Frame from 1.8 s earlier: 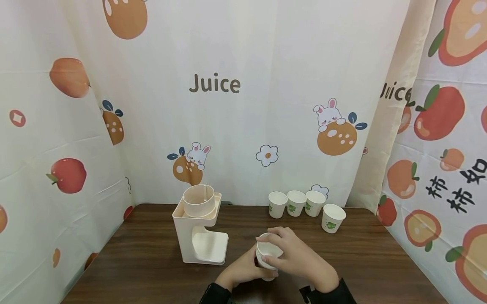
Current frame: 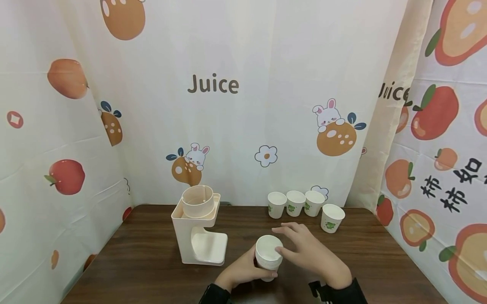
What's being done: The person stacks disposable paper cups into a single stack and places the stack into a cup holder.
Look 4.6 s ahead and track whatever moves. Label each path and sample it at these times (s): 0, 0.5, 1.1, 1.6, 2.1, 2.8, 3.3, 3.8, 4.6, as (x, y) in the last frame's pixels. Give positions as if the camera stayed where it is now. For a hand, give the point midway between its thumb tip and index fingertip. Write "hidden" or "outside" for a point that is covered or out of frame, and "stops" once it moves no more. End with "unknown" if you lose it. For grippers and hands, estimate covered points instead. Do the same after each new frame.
white paper cup with green logo: (332, 219) (332, 219) (332, 219) (332, 219) (329, 218) (327, 219) (327, 220) (327, 221) (317, 225)
right hand: (275, 243) (287, 235) (298, 227) (315, 216) (328, 207) (325, 209) (325, 210) (324, 210) (313, 214)

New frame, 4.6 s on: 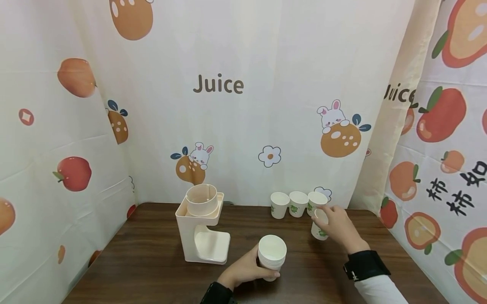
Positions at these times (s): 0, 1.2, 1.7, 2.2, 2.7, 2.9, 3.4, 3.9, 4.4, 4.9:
white paper cup with green logo: (320, 225) (302, 233) (296, 226) (292, 225) (286, 227) (282, 231) (276, 236) (272, 244) (270, 250) (269, 252)
right hand: (316, 215) (295, 224) (290, 218) (286, 219) (278, 223) (273, 227) (267, 232) (262, 239) (261, 246) (260, 250)

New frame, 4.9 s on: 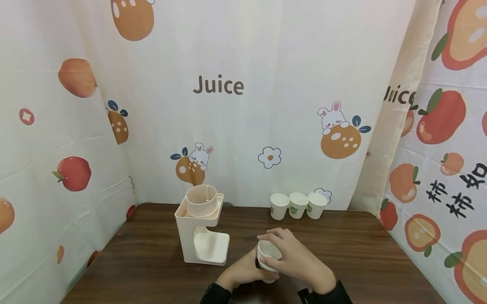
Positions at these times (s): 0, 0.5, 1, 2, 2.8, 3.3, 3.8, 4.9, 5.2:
right hand: (259, 251) (259, 252) (263, 248) (276, 232) (282, 215) (279, 209) (272, 200) (271, 202) (269, 206)

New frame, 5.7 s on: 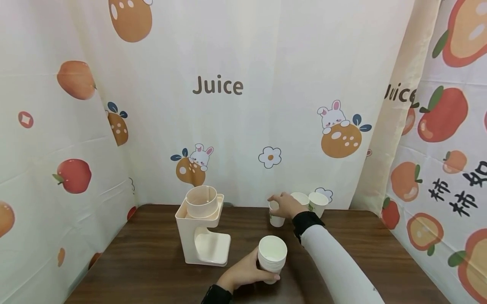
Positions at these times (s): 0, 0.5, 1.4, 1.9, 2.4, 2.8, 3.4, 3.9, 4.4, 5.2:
white paper cup with green logo: (276, 214) (276, 215) (283, 225) (286, 229) (288, 230) (289, 228) (293, 227) (290, 229) (280, 236) (273, 244)
right hand: (269, 208) (269, 209) (277, 221) (280, 225) (282, 226) (283, 226) (287, 227) (283, 232) (272, 239) (265, 246)

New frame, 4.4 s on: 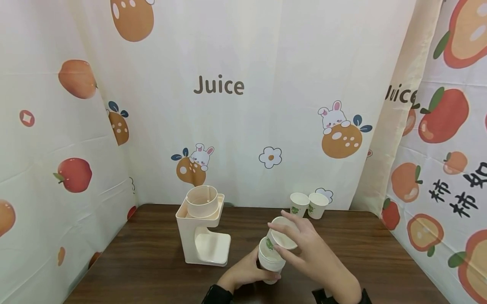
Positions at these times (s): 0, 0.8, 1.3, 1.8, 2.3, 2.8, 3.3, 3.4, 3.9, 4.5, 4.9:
white paper cup with green logo: (281, 236) (274, 244) (272, 249) (271, 251) (271, 251) (273, 250) hidden hidden hidden hidden hidden
right hand: (272, 239) (265, 245) (263, 252) (263, 255) (263, 255) (274, 248) (283, 242) (284, 241) (287, 232) (292, 218) (294, 208)

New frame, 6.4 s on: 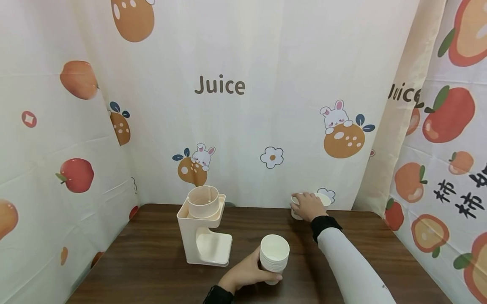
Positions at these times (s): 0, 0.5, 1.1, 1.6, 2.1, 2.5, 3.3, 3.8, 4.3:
white paper cup with green logo: (297, 207) (298, 210) (299, 214) (297, 218) (296, 225) (298, 230) (296, 229) (295, 222) (290, 224)
right hand: (293, 200) (293, 204) (293, 208) (292, 213) (292, 218) (292, 223) (291, 221) (290, 217) (285, 221)

